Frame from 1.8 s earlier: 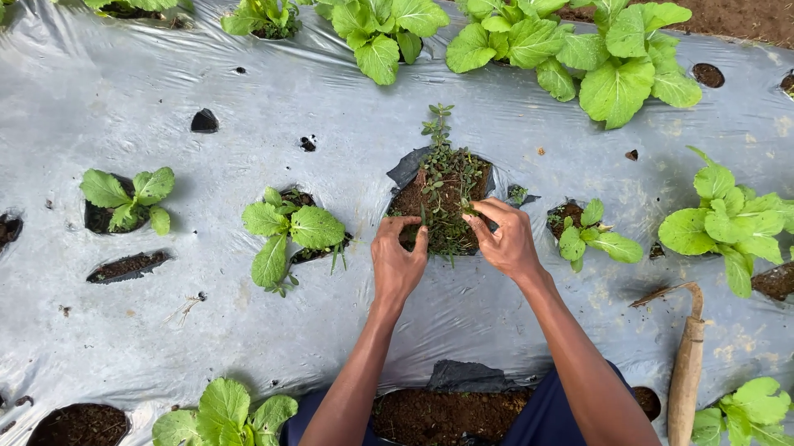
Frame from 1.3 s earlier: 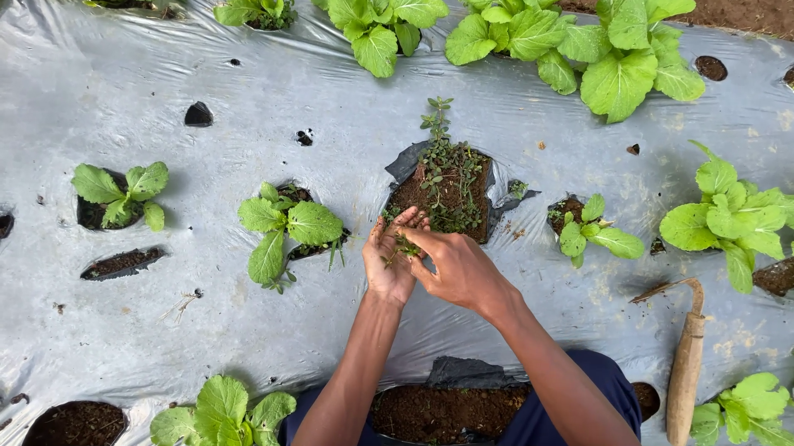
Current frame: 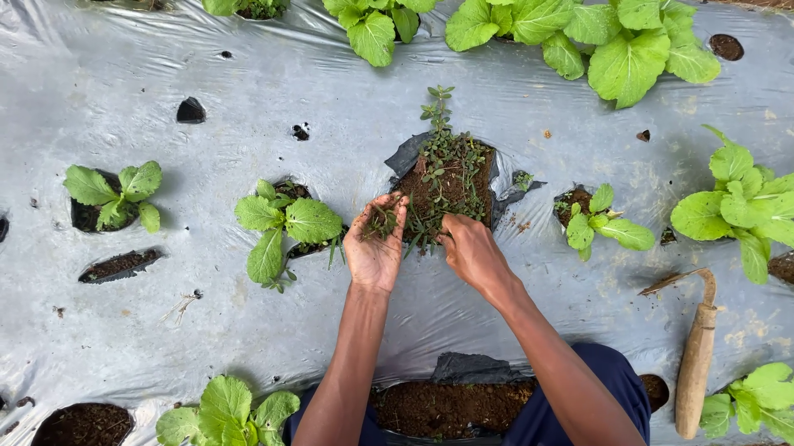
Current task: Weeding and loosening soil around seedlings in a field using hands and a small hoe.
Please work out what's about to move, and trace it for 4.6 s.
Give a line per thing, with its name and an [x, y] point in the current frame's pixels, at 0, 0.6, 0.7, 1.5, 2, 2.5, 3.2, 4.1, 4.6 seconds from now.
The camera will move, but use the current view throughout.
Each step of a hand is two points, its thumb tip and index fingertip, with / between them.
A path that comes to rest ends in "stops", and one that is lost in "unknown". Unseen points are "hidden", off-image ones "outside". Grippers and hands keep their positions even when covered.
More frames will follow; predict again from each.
bunch of small green weeds: [380, 224] [420, 235] [413, 234] [367, 225] [380, 228] [400, 232] [368, 227] [359, 226] [358, 225]
left hand: [370, 210]/[385, 199] [407, 220]/[429, 206] [402, 217]/[424, 201] [353, 213]/[370, 196] [368, 214]/[386, 200] [389, 217]/[408, 205] [351, 208]/[374, 193] [340, 207]/[363, 193] [340, 208]/[363, 195]
right hand: [447, 242]/[442, 232] [433, 238]/[420, 224] [433, 246]/[416, 225] [427, 227]/[424, 217] [448, 204]/[450, 204] [473, 210]/[473, 212] [444, 214]/[449, 204] [394, 206]/[390, 201] [391, 219]/[398, 199]

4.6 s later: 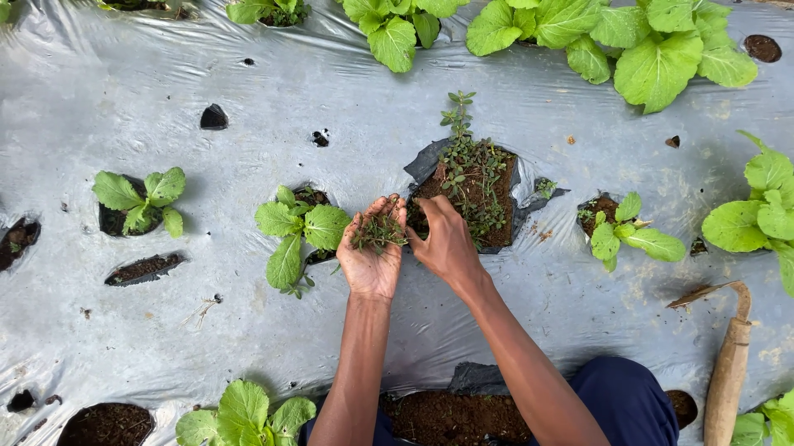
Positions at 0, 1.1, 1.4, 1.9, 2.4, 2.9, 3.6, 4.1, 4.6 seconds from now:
bunch of small green weeds: [377, 232] [434, 253] [419, 246] [426, 247] [424, 246] [420, 246] [416, 244] [418, 244] [425, 247]
left hand: [359, 214]/[382, 201] [411, 232]/[435, 218] [406, 230]/[424, 214] [412, 230]/[434, 218] [408, 227]/[432, 218] [405, 227]/[429, 217] [401, 225]/[425, 215] [402, 225]/[426, 215] [410, 224]/[436, 217]
right hand: [410, 226]/[417, 205] [440, 265]/[438, 244] [506, 231]/[503, 221] [485, 208]/[496, 194] [470, 228]/[470, 221] [478, 222]/[476, 219] [469, 244]/[468, 231] [479, 235]/[474, 230] [516, 207]/[512, 198]

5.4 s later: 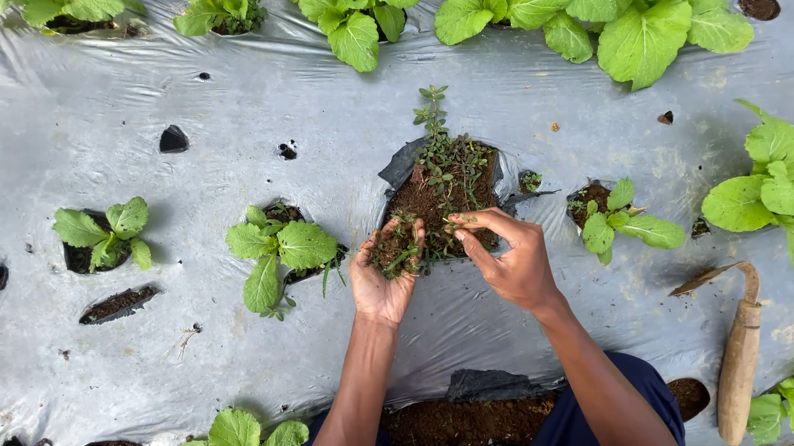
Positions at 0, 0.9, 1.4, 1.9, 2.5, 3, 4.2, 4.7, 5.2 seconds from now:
left hand: [377, 239]/[393, 224] [359, 234]/[376, 220] [369, 233]/[389, 220] stops
right hand: [461, 233]/[453, 222] [438, 243]/[431, 246] [457, 212]/[457, 208] [445, 232]/[445, 220] [439, 229]/[440, 221] [440, 231]/[436, 229] [455, 210]/[448, 205] [476, 193]/[475, 187] [496, 197]/[496, 190]

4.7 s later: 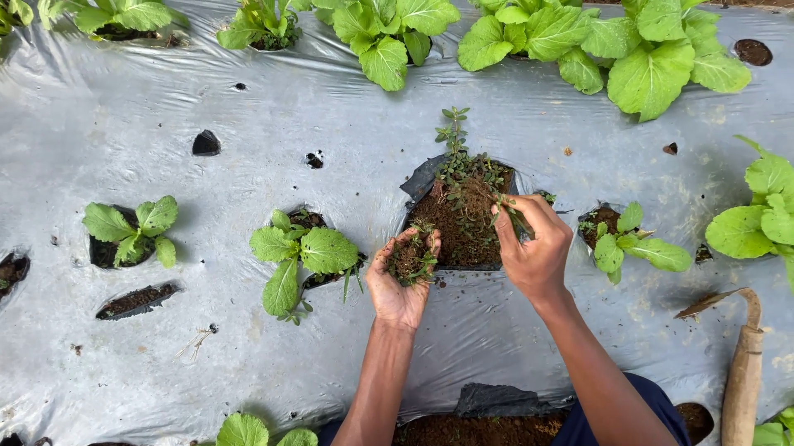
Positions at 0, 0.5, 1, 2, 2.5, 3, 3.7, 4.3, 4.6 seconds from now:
bunch of small green weeds: [411, 258] [410, 258] [409, 259] [429, 269] [416, 265] [424, 269] [421, 268] [432, 273] [435, 275]
left hand: [394, 243]/[413, 232] [392, 245]/[412, 233] [392, 246]/[412, 233] [418, 236]/[432, 236] [406, 238]/[422, 231] [416, 242]/[430, 236] [415, 242]/[430, 233] [429, 247]/[444, 240] [431, 250]/[447, 241]
right hand: [501, 208]/[499, 203] [522, 212]/[522, 205] [512, 212]/[509, 205] [451, 269]/[441, 260] [486, 217]/[487, 211] [466, 206]/[467, 205] [483, 226]/[475, 223] [475, 247]/[476, 247] [481, 253]/[476, 258]

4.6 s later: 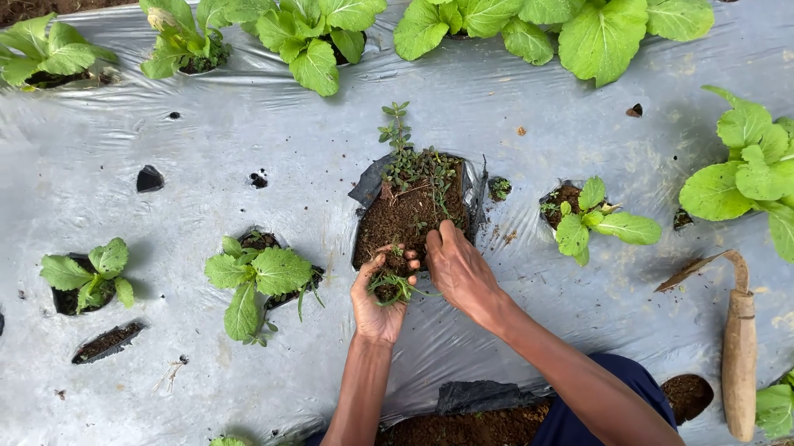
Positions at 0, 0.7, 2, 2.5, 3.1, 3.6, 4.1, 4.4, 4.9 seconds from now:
bunch of small green weeds: [392, 280] [398, 276] [377, 273] [380, 274] [390, 272] stops
left hand: [383, 256]/[402, 243] [382, 256]/[400, 247] [365, 255]/[388, 241] [367, 254]/[391, 240] [376, 254]/[400, 242] stops
right hand: [438, 250]/[436, 255] [413, 252]/[411, 261] [453, 235]/[452, 235] [457, 230]/[454, 230] [412, 255]/[415, 249] [410, 175]/[394, 159] [402, 182]/[403, 163] [421, 182]/[429, 168] [395, 182]/[414, 159]

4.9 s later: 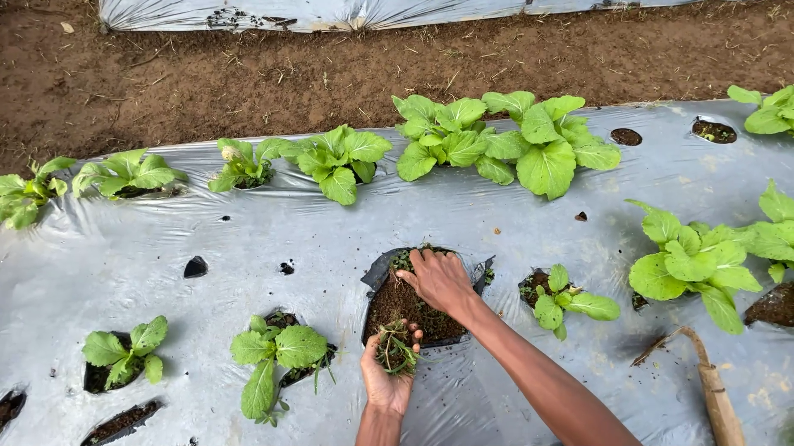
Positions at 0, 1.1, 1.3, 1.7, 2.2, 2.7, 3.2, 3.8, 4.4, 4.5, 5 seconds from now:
left hand: [385, 331]/[403, 321] [391, 335]/[401, 330] [386, 338]/[394, 331] [383, 338]/[398, 324] [377, 332]/[397, 317] [368, 333]/[394, 320] [367, 334]/[394, 321] [368, 334]/[394, 320] stops
right hand: [400, 272]/[415, 254] [402, 333]/[423, 351] [397, 338]/[412, 344] [395, 344]/[400, 339] [401, 343]/[403, 334] [462, 296]/[460, 283] [431, 287]/[440, 266] [439, 270]/[442, 268] [446, 277]/[441, 276] [448, 281]/[445, 280] [402, 325]/[400, 322]

